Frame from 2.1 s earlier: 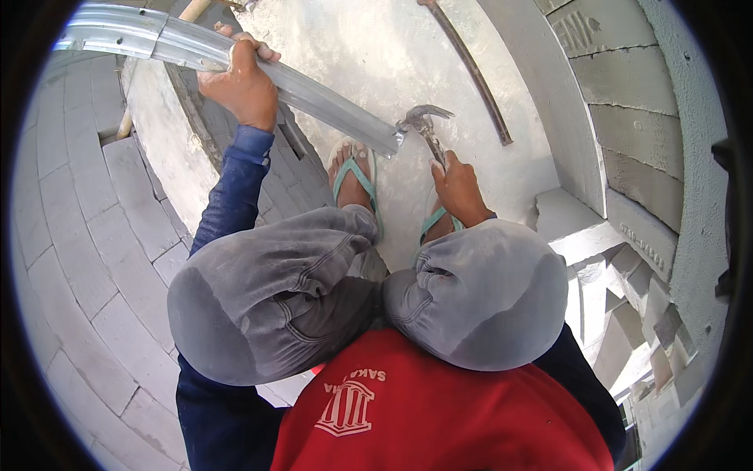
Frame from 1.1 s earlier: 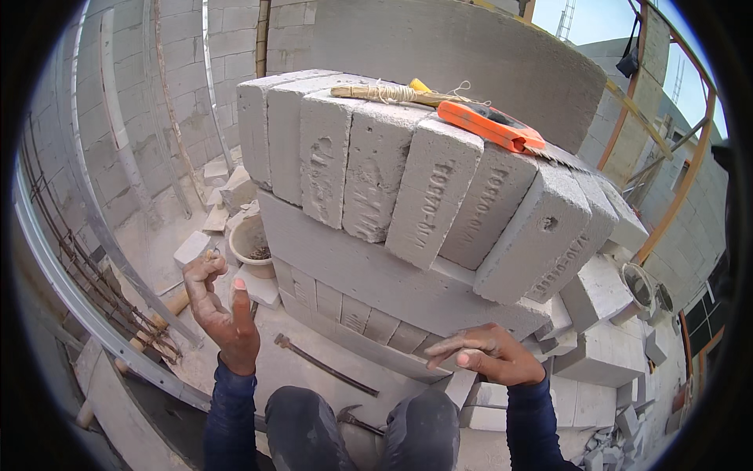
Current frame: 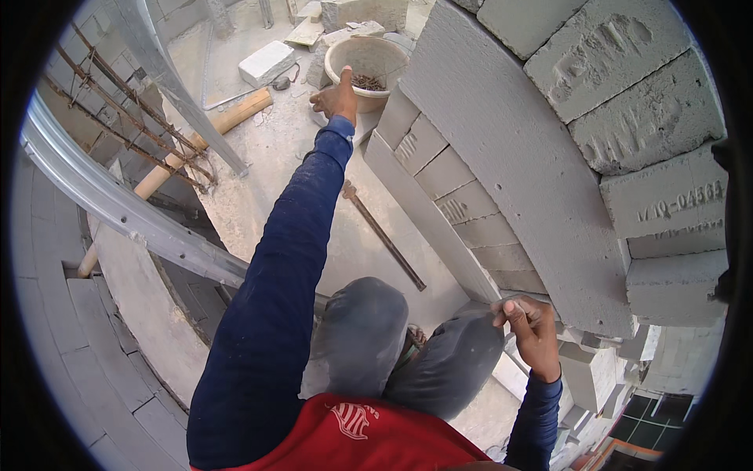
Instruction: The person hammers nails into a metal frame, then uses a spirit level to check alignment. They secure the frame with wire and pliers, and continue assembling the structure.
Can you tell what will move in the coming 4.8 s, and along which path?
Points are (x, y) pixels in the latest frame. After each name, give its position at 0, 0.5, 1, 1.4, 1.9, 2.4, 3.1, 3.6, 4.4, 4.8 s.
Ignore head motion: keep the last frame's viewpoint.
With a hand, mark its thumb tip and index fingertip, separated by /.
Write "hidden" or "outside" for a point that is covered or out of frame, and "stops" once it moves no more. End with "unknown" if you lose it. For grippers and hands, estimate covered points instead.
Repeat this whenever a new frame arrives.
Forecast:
white bucket of nails: (366, 71) (304, 119) (327, 235) stops
left hand: (349, 69)/(321, 100) (302, 151)/(301, 152) (345, 250)/(353, 249) (330, 327)/(335, 328) (307, 326)/(306, 329) (300, 315)/(300, 320) (302, 316)/(300, 320) (302, 316)/(301, 322) (301, 313)/(297, 316) (345, 330)/(339, 328)
right hand: (504, 307)/(497, 312) (429, 313)/(427, 320) (392, 265)/(394, 269) (305, 216)/(304, 214) (303, 215)/(302, 211) (310, 209)/(310, 206) (312, 204)/(310, 206) (314, 199)/(304, 200) (296, 212)/(299, 205) (355, 302)/(356, 292)

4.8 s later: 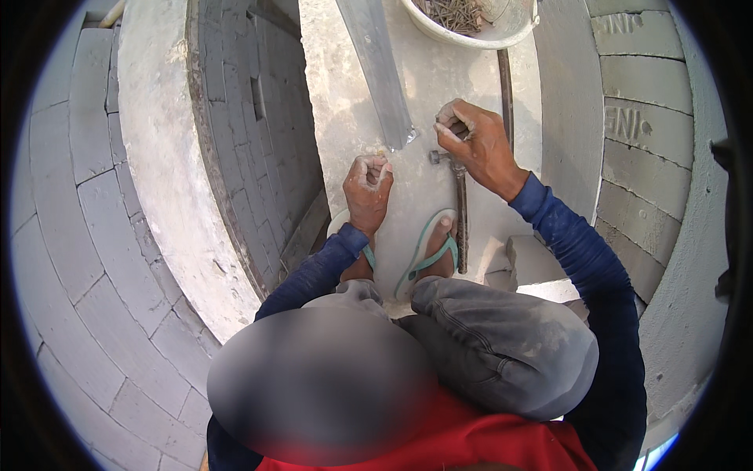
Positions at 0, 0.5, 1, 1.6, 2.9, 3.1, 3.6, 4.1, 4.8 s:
claw hammer: (461, 200) (461, 200) (460, 180) (445, 174) (425, 175) (432, 175) (428, 165) (447, 171) (453, 171)
small nail: (440, 122) (416, 173) (384, 138) hidden hidden hidden hidden (372, 140) (393, 140)
left hand: (389, 167)/(383, 161) (410, 178)/(407, 168) (389, 150)/(385, 142) (334, 15)/(378, 3) (355, 14)/(376, 10) (352, 17)/(371, 7) (355, 16)/(378, 12) (371, 142)/(368, 137) (389, 147)/(391, 140)
right hand: (439, 134)/(448, 122) (422, 175)/(429, 171) (449, 192)/(452, 193) (460, 188)/(469, 176) (440, 191)/(455, 181) (441, 182)/(458, 174) (433, 176)/(452, 173) (450, 190)/(465, 200) (457, 191)/(471, 200)

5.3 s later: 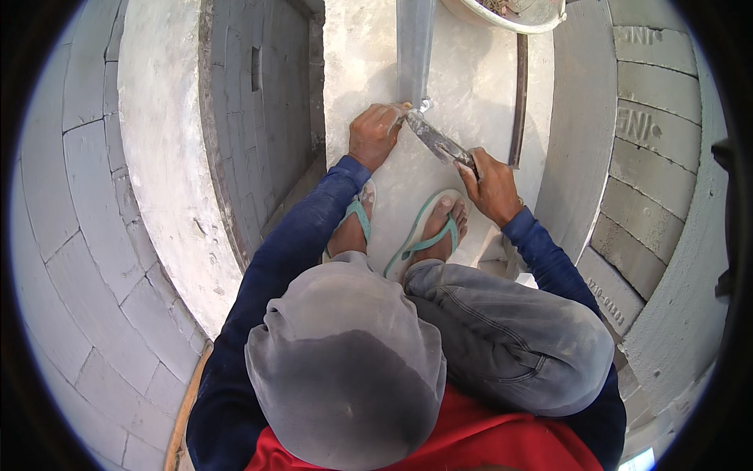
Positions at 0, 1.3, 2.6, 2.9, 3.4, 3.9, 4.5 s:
claw hammer: (451, 150) (468, 135) (471, 144) (471, 121) (440, 132) (439, 132) (440, 117)
left hand: (395, 122)/(402, 111) (401, 119)/(399, 108) (402, 113)/(398, 105) (403, 108)/(391, 94) outside outside outside
right hand: (461, 167)/(472, 163) (464, 164)/(470, 152) (460, 159)/(472, 155) (468, 146)/(482, 149) (449, 153)/(461, 147) (447, 149)/(461, 151) (445, 139)/(460, 146)

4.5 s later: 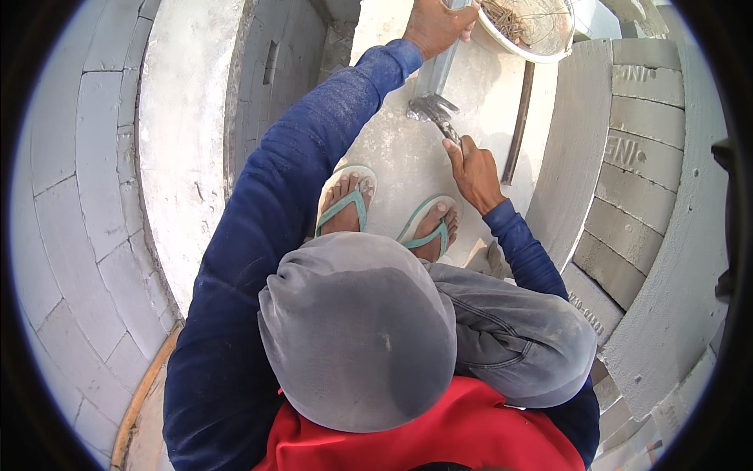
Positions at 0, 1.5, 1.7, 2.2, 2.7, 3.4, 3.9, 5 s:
claw hammer: (446, 127) (489, 130) (445, 140) (443, 147) (445, 136) (478, 141) (440, 146) (494, 115)
left hand: (474, 14)/(467, 17) (471, 8)/(450, 0) (474, 16)/(459, 11) (475, 13)/(471, 9) (477, 12)/(467, 10) (474, 14)/(462, 8) (474, 17)/(466, 19) (468, 18)/(462, 20)
right hand: (448, 147)/(460, 156) (476, 156)/(479, 151) (451, 154)/(466, 160) (448, 159)/(464, 161) (447, 146)/(464, 154) (457, 160)/(466, 154) (444, 160)/(461, 163) (482, 134)/(488, 154)

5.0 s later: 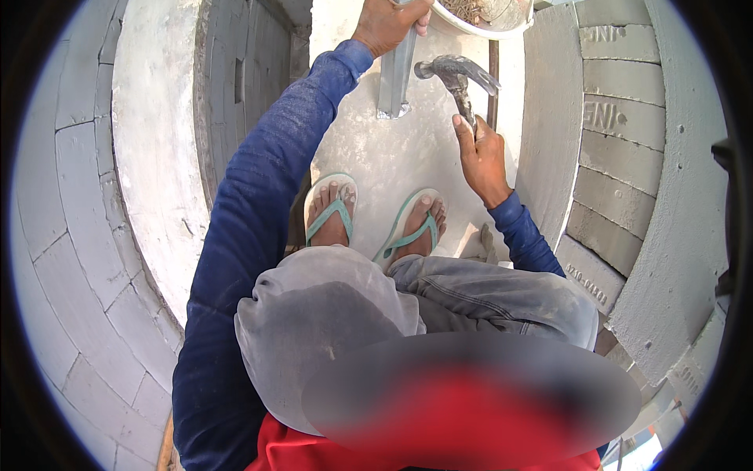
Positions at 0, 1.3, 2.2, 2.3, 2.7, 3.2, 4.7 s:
claw hammer: (462, 100) (453, 169) stops
white bucket of nails: (484, 13) outside (542, 42) stops
thin tie wire: outside outside (552, 50) (570, 53) hidden hidden hidden
left hand: (420, 7)/(414, 10) outside (320, 355)/(314, 337) (313, 369)/(309, 352) (516, 214)/(489, 211) (697, 132)/(674, 125) unknown
right hand: (453, 122)/(463, 141) (489, 36)/(481, 44) (527, 56)/(533, 62) (544, 60)/(539, 72) (699, 150)/(691, 154) unknown

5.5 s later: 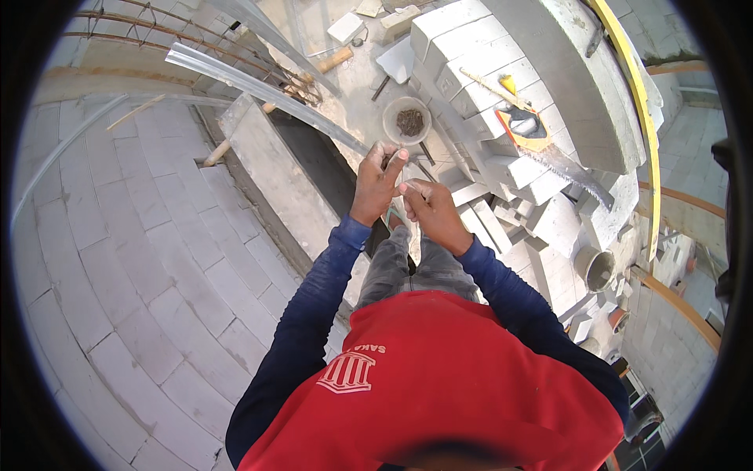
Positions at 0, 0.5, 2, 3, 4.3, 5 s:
thin tie wire: (406, 171) (432, 174) (458, 166) (485, 179) (294, 154) (220, 96)
dark metal pliers: (597, 40) (597, 40) (597, 40) (597, 40) (593, 47) (572, 11)
left hand: (405, 151)/(401, 155) (421, 178)/(426, 171) (433, 176)/(429, 176) (458, 150)/(448, 152) (307, 178)/(311, 192) (232, 89)/(237, 98)
right hand: (401, 192)/(401, 198) (445, 177)/(444, 172) (476, 162)/(470, 174) (502, 236)/(500, 237) (578, 45)/(586, 59) (582, 55)/(582, 70)

